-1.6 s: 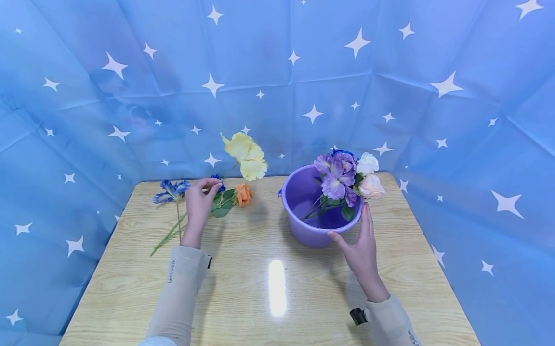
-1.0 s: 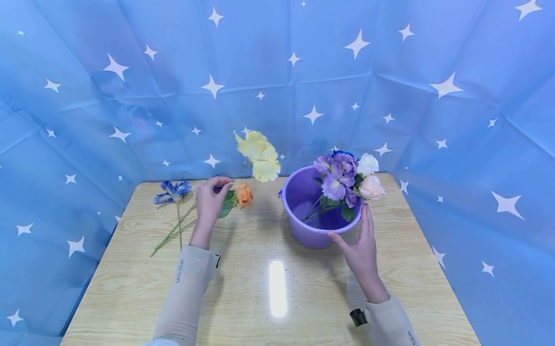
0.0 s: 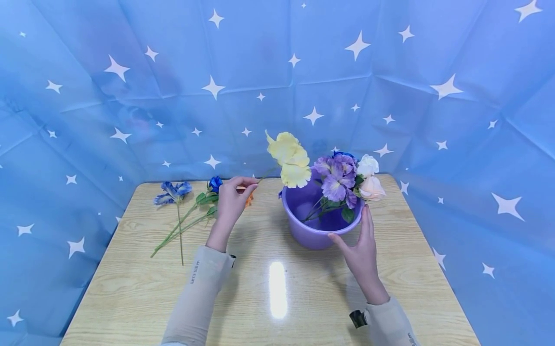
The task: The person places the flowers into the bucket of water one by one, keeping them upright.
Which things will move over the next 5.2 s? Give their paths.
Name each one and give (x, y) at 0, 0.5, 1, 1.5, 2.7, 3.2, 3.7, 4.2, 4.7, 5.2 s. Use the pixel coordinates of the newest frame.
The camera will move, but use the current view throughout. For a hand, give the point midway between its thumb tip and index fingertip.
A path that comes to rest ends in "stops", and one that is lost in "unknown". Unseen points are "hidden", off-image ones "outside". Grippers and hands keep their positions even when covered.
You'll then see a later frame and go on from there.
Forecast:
yellow iris flower: (289, 161) (312, 156) (333, 149) (357, 146) (405, 149) (397, 158) (372, 165) (344, 152) (325, 157) (315, 158)
left hand: (264, 183) (282, 178) (298, 170) (317, 167) (355, 170) (354, 179) (340, 187) (326, 184) (322, 184) (321, 184)

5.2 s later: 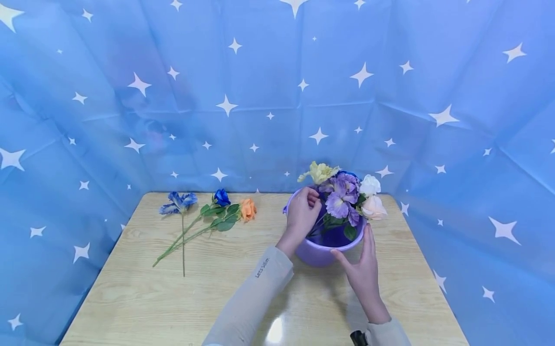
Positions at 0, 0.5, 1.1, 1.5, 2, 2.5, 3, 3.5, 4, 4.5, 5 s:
left hand: (325, 199) (324, 193) (305, 185) (280, 186) (241, 192) (210, 198) (194, 210) (193, 218) (196, 224) (198, 228) (199, 230)

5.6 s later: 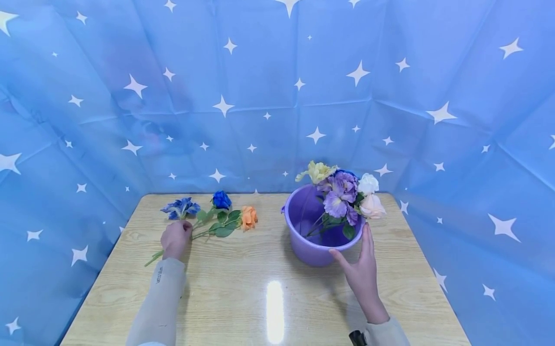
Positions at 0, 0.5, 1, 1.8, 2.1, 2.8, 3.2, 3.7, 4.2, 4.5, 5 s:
blue rose with leafy stem: (212, 210) (205, 201) (197, 193) (204, 186) (215, 186) (238, 194) (246, 193) (255, 194) (261, 189) (265, 184) (278, 184)
left hand: (198, 229) (194, 222) (190, 214) (195, 204) (200, 204) (217, 203) (224, 202) (233, 198) (238, 195) (242, 191) (255, 189)

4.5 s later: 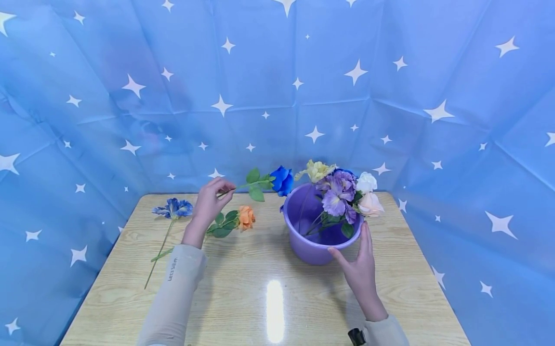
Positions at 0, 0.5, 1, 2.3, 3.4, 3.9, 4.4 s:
blue rose with leafy stem: (264, 183) (276, 183) (293, 187) (331, 177) (340, 154) (341, 143) (334, 131)
left hand: (241, 191) (254, 189) (268, 189) (301, 189) (318, 180) (323, 174) (322, 164)

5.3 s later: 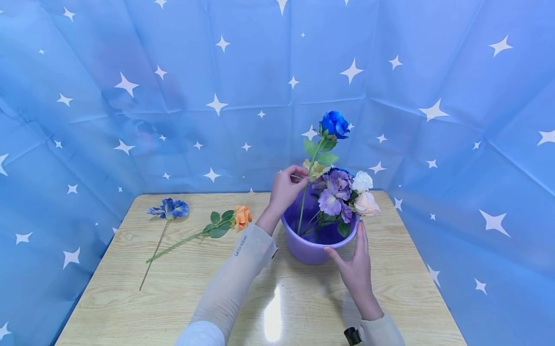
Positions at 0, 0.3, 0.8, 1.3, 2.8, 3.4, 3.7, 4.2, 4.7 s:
blue rose with leafy stem: (324, 143) (323, 147) (323, 155) (323, 162) (323, 176) stops
left hand: (315, 177) (315, 181) (315, 189) (315, 196) (286, 182) (268, 178) (257, 177) (239, 185) (227, 197)

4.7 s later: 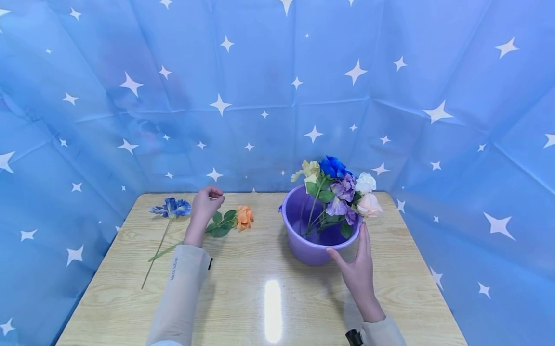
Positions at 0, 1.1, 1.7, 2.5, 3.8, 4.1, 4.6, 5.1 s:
orange rose with leafy stem: (232, 221) (232, 221) (232, 221) (232, 220) (234, 205) (239, 204) (234, 193) (225, 186)
left hand: (229, 196) (217, 215) (214, 226) (205, 236) (206, 226) (211, 224) (218, 222) (225, 220)

